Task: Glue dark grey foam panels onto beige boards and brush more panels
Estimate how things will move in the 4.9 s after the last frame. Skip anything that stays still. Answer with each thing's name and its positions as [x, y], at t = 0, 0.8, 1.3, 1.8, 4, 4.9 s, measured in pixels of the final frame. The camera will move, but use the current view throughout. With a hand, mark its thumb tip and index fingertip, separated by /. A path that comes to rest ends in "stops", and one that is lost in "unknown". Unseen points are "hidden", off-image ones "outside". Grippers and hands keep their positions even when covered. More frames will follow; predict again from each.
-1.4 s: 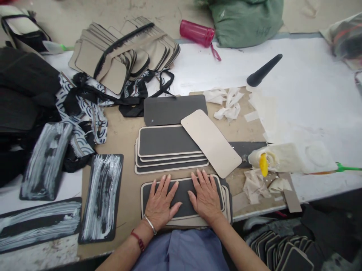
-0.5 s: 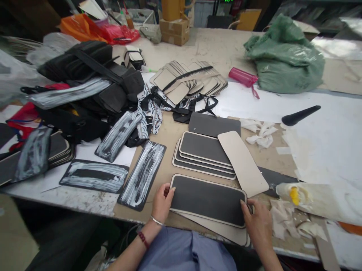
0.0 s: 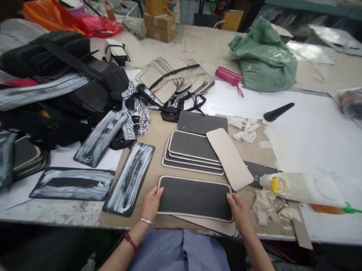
beige board with dark grey foam face: [195, 198] [195, 199] [196, 201] [195, 197] [202, 152] [199, 149]
beige board with black back: [229, 158] [230, 155] [258, 152] [244, 160] stops
glue-coated dark grey foam panel: [131, 178] [131, 178] [131, 178] [131, 178] [135, 178] [141, 174]
left hand: [165, 187]/[164, 194] [167, 188]/[166, 192] [168, 191]/[168, 192] [169, 182]/[170, 182] [116, 213]/[115, 209] [107, 210]/[113, 209]
right hand: [227, 194]/[227, 199] [231, 178]/[233, 177] [274, 170]/[273, 172] [226, 187]/[225, 189] [184, 172]/[182, 169] [140, 148]/[141, 150]

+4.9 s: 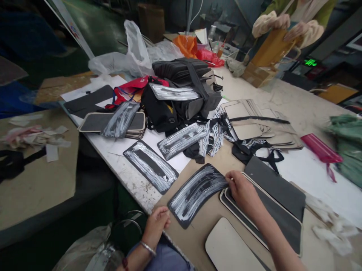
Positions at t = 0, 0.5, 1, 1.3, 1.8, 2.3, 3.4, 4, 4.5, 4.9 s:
glue-coated dark grey foam panel: [198, 193] [258, 260] outside outside outside outside outside outside outside outside
left hand: [171, 211]/[168, 210] [187, 189]/[189, 196] [229, 236]/[218, 223] [233, 253]/[220, 238] [228, 244]/[217, 233] [225, 243]/[214, 231] [219, 237]/[217, 233] [221, 239]/[216, 232] outside/[250, 263] outside
right hand: [230, 180]/[227, 181] outside outside outside outside outside outside outside outside outside

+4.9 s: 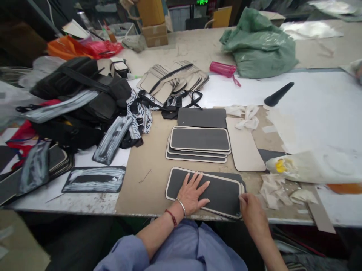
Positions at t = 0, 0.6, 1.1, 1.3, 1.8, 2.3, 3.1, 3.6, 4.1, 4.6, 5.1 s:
glue-coated dark grey foam panel: [205, 193] [205, 191] [201, 191] [203, 191] [204, 192] [203, 192] [203, 190] [203, 190] [199, 187] [195, 192] [191, 193]
rounded beige board: [205, 193] [205, 193] [205, 193] [202, 198] [203, 197] [202, 195] [204, 193] [204, 193] [197, 192] [186, 203] [180, 206]
left hand: [209, 202]/[209, 182] [205, 198]/[202, 177] [170, 181]/[170, 173] [170, 179]/[169, 176] [172, 183]/[172, 177] [172, 186]/[170, 178] [176, 181]/[177, 182] [176, 182]/[176, 183] [171, 183]/[171, 180] [165, 188]/[166, 183] [161, 190]/[163, 185]
right hand: [241, 195]/[241, 197] [217, 189]/[221, 174] [224, 188]/[229, 175] [248, 197]/[246, 190] [244, 209]/[239, 202] [242, 204]/[242, 204] [238, 196]/[234, 199] [239, 194]/[238, 202] [238, 189]/[238, 194] [240, 190]/[240, 198] [237, 192]/[235, 198]

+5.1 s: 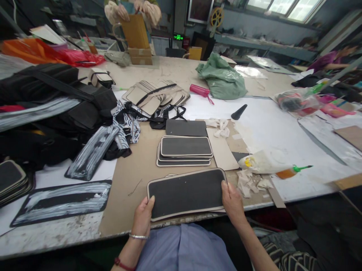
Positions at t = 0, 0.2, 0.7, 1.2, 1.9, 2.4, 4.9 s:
glue-coated dark grey foam panel: [187, 193] [186, 193] [186, 188] [185, 188] [185, 183] [183, 161] [189, 146]
rounded beige board: [187, 194] [186, 194] [186, 188] [185, 189] [185, 184] [183, 162] [189, 147]
left hand: [157, 196]/[157, 192] [156, 195]/[156, 190] [159, 184]/[161, 183] [162, 185]/[161, 185] [158, 181]/[158, 180] [159, 157]/[159, 157] unknown
right hand: [223, 184]/[222, 191] [221, 183]/[218, 188] [215, 187]/[212, 190] [212, 192]/[217, 196] [212, 186]/[215, 192] [210, 166]/[211, 171] [200, 161]/[198, 162]

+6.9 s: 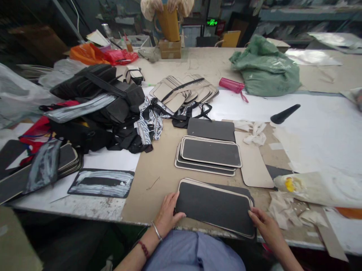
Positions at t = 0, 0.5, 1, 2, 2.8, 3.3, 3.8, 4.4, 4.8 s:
left hand: [180, 213]/[180, 193] [181, 209]/[181, 192] [182, 207]/[180, 192] [178, 200]/[181, 192] [181, 199]/[179, 191] stops

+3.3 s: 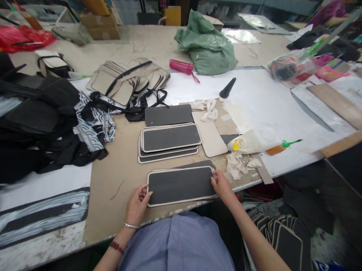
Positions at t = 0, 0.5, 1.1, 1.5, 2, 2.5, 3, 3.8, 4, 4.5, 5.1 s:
left hand: [152, 191]/[148, 186] [151, 192]/[148, 186] [150, 193]/[149, 186] [150, 193]/[148, 186] [150, 193]/[148, 186] [149, 193]/[149, 185] [150, 193]/[149, 185] [170, 194]/[169, 181] [192, 202]/[189, 177] unknown
right hand: [213, 178]/[212, 175] [213, 178]/[212, 175] [212, 178]/[212, 174] [213, 179]/[212, 175] [213, 179]/[212, 175] [213, 179]/[212, 175] [212, 179]/[211, 175] [212, 180]/[211, 175] [212, 180]/[211, 175] [213, 180]/[211, 176] [197, 177]/[197, 165]

